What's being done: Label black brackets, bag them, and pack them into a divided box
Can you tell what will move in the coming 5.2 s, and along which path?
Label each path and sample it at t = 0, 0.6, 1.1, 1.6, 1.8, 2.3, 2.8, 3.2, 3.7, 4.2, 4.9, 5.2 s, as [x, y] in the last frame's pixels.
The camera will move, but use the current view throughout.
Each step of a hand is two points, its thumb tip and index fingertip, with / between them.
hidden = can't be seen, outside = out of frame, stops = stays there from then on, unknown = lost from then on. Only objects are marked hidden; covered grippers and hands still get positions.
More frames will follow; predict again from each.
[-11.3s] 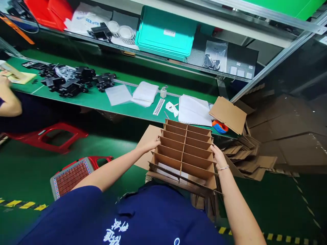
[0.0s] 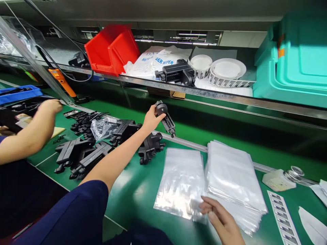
black plastic bracket: [165, 117] [179, 213] [181, 206] [179, 203] [181, 206] [174, 211] [187, 209] [184, 207] [181, 210] [178, 216] [179, 203] [177, 194]
left hand: [165, 114]/[159, 108] [176, 200]/[181, 193] [171, 194]/[173, 188] [169, 189]/[173, 185] [170, 202]/[172, 189] [171, 186]/[174, 194] [170, 219]/[178, 204] [168, 217]/[174, 205] [168, 211]/[172, 188] [169, 229]/[170, 197] [167, 189]/[171, 179] [164, 181]/[171, 178]
right hand: [208, 208]/[201, 198] [190, 224]/[188, 209] [233, 208]/[218, 204] unknown

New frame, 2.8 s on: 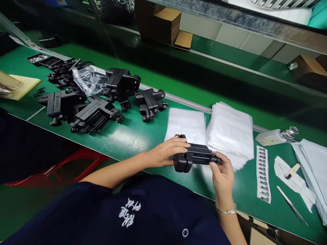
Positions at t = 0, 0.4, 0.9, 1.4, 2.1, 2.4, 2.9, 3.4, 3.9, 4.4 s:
black plastic bracket: [194, 155] [192, 154] [190, 155] [185, 159] [185, 150] [186, 143] [187, 144] [189, 145] [187, 135] [193, 159]
left hand: [180, 162]/[189, 151] [179, 160]/[186, 151] [180, 156]/[181, 140] [181, 167]/[179, 146] [178, 140]/[179, 133] [175, 133]/[178, 133] [173, 132]/[177, 134] [177, 134]/[179, 133] [174, 121]/[180, 128] [198, 142]/[200, 137]
right hand: [211, 162]/[214, 154] [210, 161]/[214, 152] [210, 164]/[211, 154] [213, 157]/[203, 158] [207, 158]/[203, 161] [207, 154]/[202, 156] [204, 150]/[204, 145] [209, 149]/[206, 144] [193, 166]/[198, 152] [205, 153]/[197, 151]

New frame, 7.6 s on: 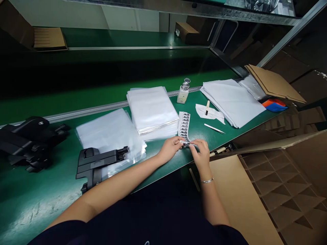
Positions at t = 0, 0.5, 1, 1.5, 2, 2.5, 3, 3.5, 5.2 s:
black plastic bracket: [98, 163] [98, 163] [106, 167] [105, 167] [103, 168] [100, 169] [109, 166] [110, 153] hidden
small barcode label: [186, 143] [202, 141] [108, 167] [109, 167] [109, 167] [104, 170] [110, 170] [118, 159] hidden
clear plastic bag: hidden hidden hidden hidden hidden hidden hidden [102, 151] [128, 173]
left hand: [184, 144]/[185, 142] [152, 160]/[159, 145] [97, 166]/[106, 155] [97, 167]/[106, 157] [95, 168]/[104, 157] [90, 190]/[101, 177] [104, 179]/[114, 170] [98, 159]/[106, 150] [139, 176]/[145, 168]
right hand: [192, 144]/[190, 143] [205, 142]/[205, 142] [111, 159]/[116, 163] [110, 160]/[115, 163] [109, 161]/[115, 164] [117, 167]/[110, 155] [118, 165]/[109, 155] [133, 157]/[118, 159] unknown

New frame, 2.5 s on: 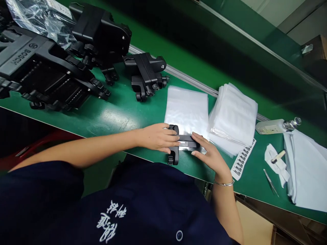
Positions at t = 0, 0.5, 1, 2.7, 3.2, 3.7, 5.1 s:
black plastic bracket: [183, 142] [189, 145] [210, 143] hidden hidden [244, 195] [201, 168]
small barcode label: [184, 144] [187, 148] [211, 153] hidden hidden hidden hidden
clear plastic bag: hidden hidden [184, 125] [183, 154] [184, 154] [185, 155] [180, 159]
left hand: [173, 154]/[180, 149] [186, 156]/[190, 151] [180, 130]/[185, 126] [191, 166]/[196, 162] [188, 147]/[182, 148] [191, 149]/[188, 150] [203, 164]/[211, 157]
right hand: [192, 150]/[191, 135] [191, 148]/[190, 135] [216, 158]/[219, 157] unknown

